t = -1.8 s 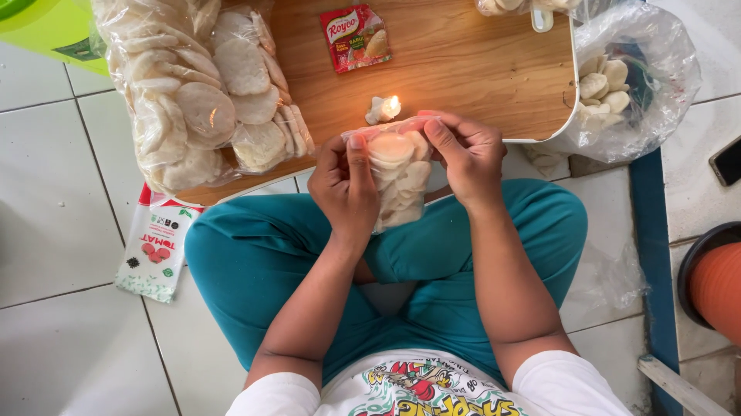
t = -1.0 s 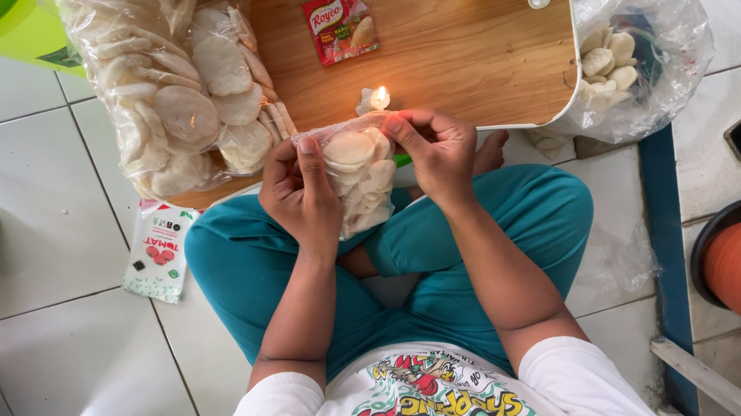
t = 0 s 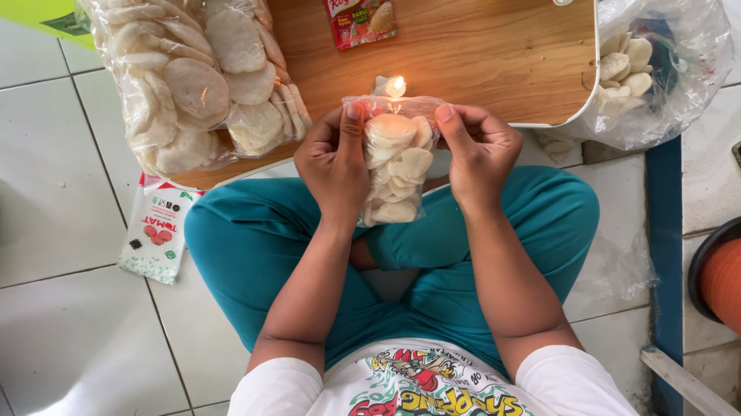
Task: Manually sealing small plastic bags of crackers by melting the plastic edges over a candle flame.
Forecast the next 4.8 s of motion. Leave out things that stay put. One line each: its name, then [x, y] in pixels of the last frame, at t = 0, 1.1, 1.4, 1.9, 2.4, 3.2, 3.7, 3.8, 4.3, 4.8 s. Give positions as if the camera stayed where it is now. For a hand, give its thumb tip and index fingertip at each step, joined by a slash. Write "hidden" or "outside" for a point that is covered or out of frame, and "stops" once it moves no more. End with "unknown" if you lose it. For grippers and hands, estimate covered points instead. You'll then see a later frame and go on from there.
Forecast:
small clear bag of white crackers: [396, 162] [422, 164] [406, 158] [380, 162] [398, 163] [446, 180] [420, 283] [407, 285] [390, 284] [386, 305]
left hand: [351, 103]/[363, 110] [386, 95]/[399, 113] [361, 102]/[371, 124] [322, 105]/[337, 125] [339, 100]/[355, 123] [400, 140]/[401, 153] [382, 214]/[387, 205] [365, 210]/[376, 208] [343, 195]/[356, 195] [346, 217]/[367, 220]
right hand: [444, 106]/[444, 110] [488, 114]/[487, 122] [462, 101]/[462, 108] [422, 94]/[424, 101] [439, 96]/[440, 106] [469, 138]/[461, 119] [398, 219]/[400, 219] [387, 221]/[388, 224] [386, 216]/[388, 221] [375, 258]/[379, 224]

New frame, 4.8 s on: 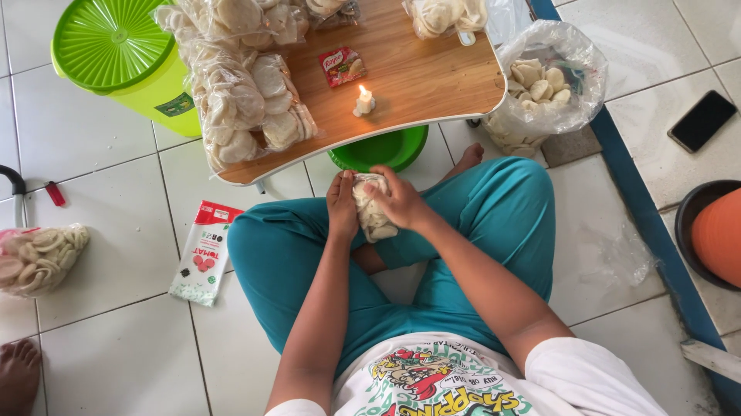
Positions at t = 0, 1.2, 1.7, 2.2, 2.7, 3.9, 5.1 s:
small clear bag of white crackers: [373, 207] outside outside outside stops
small clear bag of white crackers: [328, 6] [328, 6] [328, 6] [328, 6] outside [380, 201] [388, 229]
left hand: [345, 173]/[361, 177] [400, 188]/[395, 187] [396, 183]/[391, 184] [403, 182]/[390, 184] [405, 177]/[389, 181] [346, 180]/[364, 181] [380, 213]/[373, 203]
right hand: [365, 186]/[368, 174] outside outside outside outside [401, 227]/[410, 224] [403, 210]/[402, 206]

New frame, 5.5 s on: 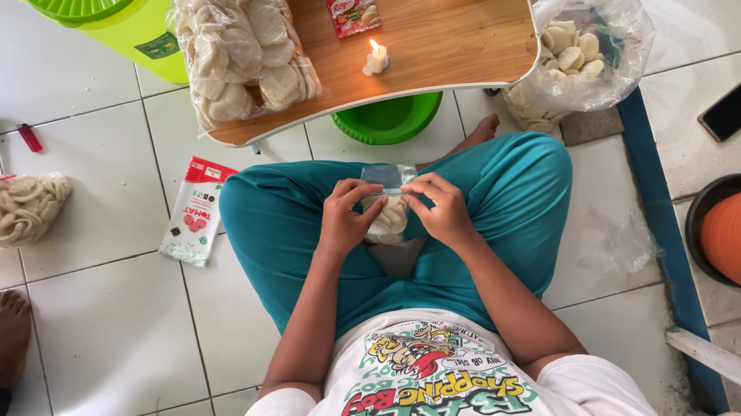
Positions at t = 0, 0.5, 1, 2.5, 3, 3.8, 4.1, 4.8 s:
small clear bag of white crackers: [388, 210] [375, 218] [354, 237] [365, 159] [373, 104] [363, 104] [365, 103] [389, 100]
left hand: [384, 198]/[380, 188] [368, 221]/[365, 210] [346, 253]/[341, 254] [299, 128]/[319, 137] [325, 66]/[348, 79] [306, 85]/[328, 95] [309, 82]/[330, 95] [335, 66]/[356, 83]
right hand: [405, 192]/[401, 187] [391, 207]/[393, 207] [376, 242]/[379, 237] [382, 94]/[383, 99] [402, 46]/[396, 46] [369, 43]/[372, 50] [371, 40]/[372, 48] [406, 32]/[405, 39]

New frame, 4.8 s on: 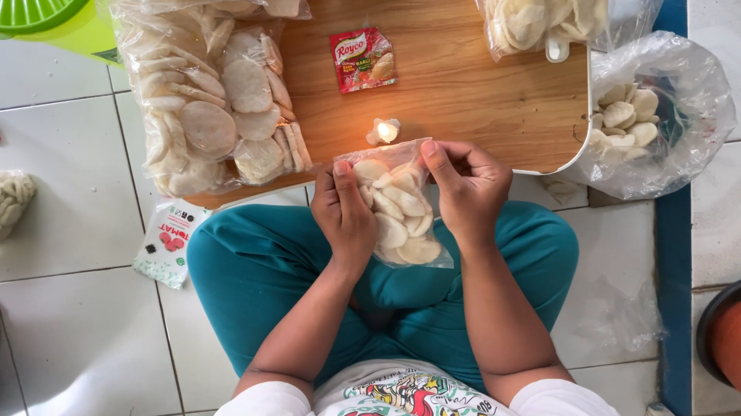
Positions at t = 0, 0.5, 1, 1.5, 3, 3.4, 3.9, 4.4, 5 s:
small clear bag of white crackers: [396, 206] [430, 223] [450, 231] [458, 222] [346, 222] [374, 216] [436, 229] [403, 214] [372, 220]
left hand: [333, 166]/[358, 182] [368, 170]/[389, 188] [384, 182]/[404, 198] [404, 165]/[419, 185] [283, 191]/[310, 193] [312, 182]/[339, 189] [383, 170]/[406, 196] [344, 171]/[371, 190] [307, 188]/[333, 188]
right hand: [428, 140]/[426, 146] [469, 156]/[464, 164] [487, 173]/[480, 175] [500, 169]/[503, 172] [358, 155]/[368, 160] [395, 150]/[402, 155] [478, 164]/[484, 171] [433, 149]/[441, 155] [395, 155]/[401, 160]

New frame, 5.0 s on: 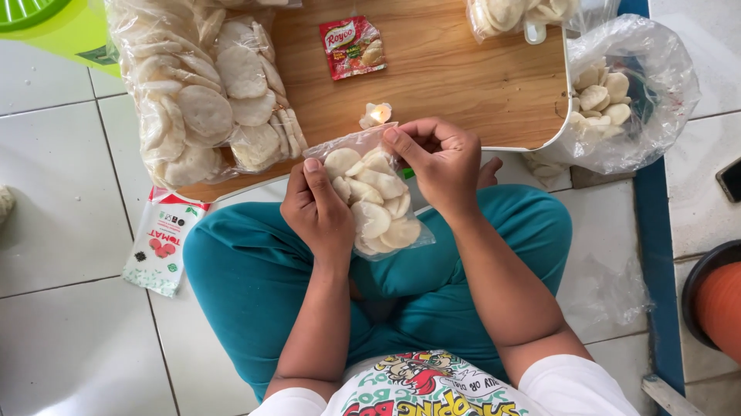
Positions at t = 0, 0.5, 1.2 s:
small clear bag of white crackers: [370, 194] [412, 217] [573, 101]
left hand: [305, 164]/[330, 166] [366, 170]/[383, 181] [423, 219]/[421, 242]
right hand: [389, 128]/[396, 133] [421, 175]/[418, 155] [647, 103]/[626, 107]

